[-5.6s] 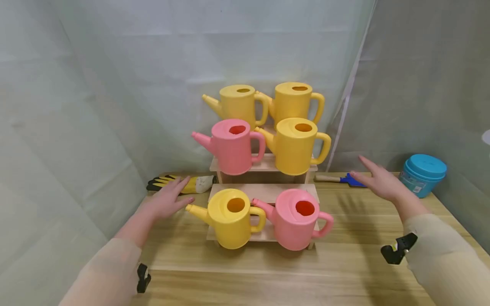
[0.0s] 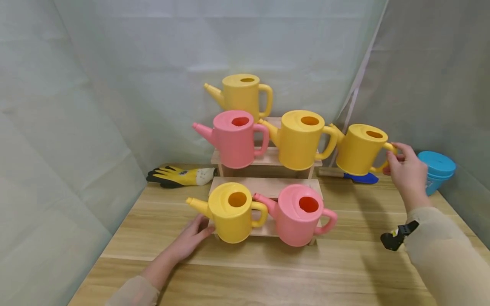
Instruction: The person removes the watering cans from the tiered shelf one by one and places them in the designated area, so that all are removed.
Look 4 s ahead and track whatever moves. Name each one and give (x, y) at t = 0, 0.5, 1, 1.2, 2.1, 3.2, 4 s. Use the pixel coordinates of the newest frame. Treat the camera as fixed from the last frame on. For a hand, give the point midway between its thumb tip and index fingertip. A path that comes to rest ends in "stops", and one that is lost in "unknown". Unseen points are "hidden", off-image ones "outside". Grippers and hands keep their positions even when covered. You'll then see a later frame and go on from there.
yellow watering can: (361, 150) (355, 169) (348, 179) (346, 180) stops
right hand: (384, 147) (376, 169) (369, 178) (366, 179) (365, 180) (370, 139) (332, 100)

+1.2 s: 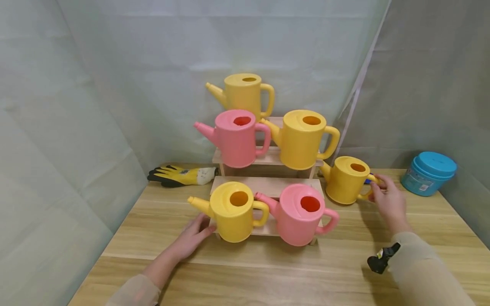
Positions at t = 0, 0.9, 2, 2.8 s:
right hand: (367, 179) (366, 180) (371, 140) (334, 100)

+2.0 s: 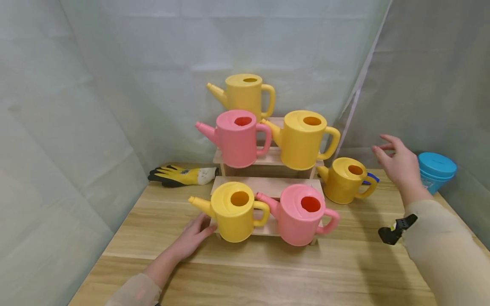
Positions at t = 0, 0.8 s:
right hand: (371, 140) (334, 101)

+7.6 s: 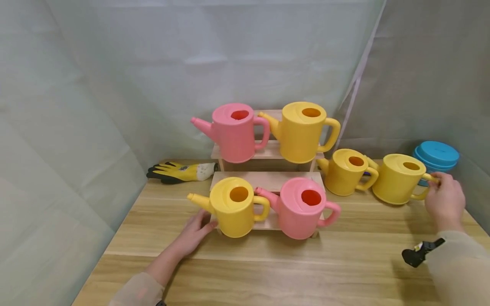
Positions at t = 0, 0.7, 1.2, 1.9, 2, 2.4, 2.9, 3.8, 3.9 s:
right hand: (427, 179) (420, 176) (421, 175) (421, 169) (422, 166) (397, 149) (368, 133) (324, 124) (321, 124)

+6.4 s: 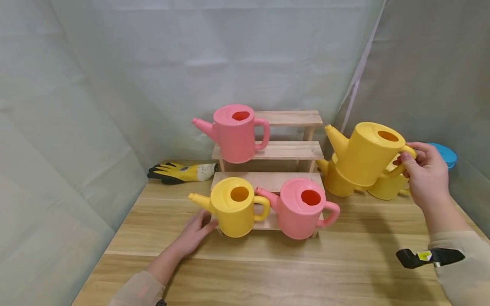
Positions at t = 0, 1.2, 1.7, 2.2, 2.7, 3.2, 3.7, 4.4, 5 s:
yellow watering can: (370, 154) (367, 188) (362, 196) (361, 199) (356, 202) (355, 203) (354, 202) stops
right hand: (396, 149) (393, 182) (386, 192) (384, 196) (378, 202) stops

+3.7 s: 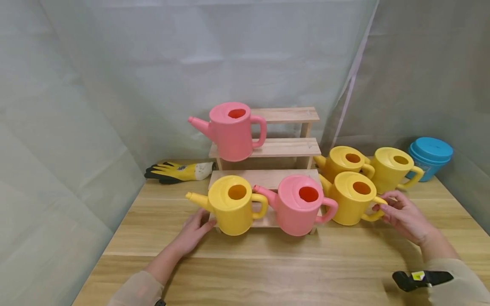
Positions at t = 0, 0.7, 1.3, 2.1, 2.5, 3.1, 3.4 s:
right hand: (374, 202) (376, 199) (376, 200) (374, 200) (380, 195) (367, 161) (321, 145)

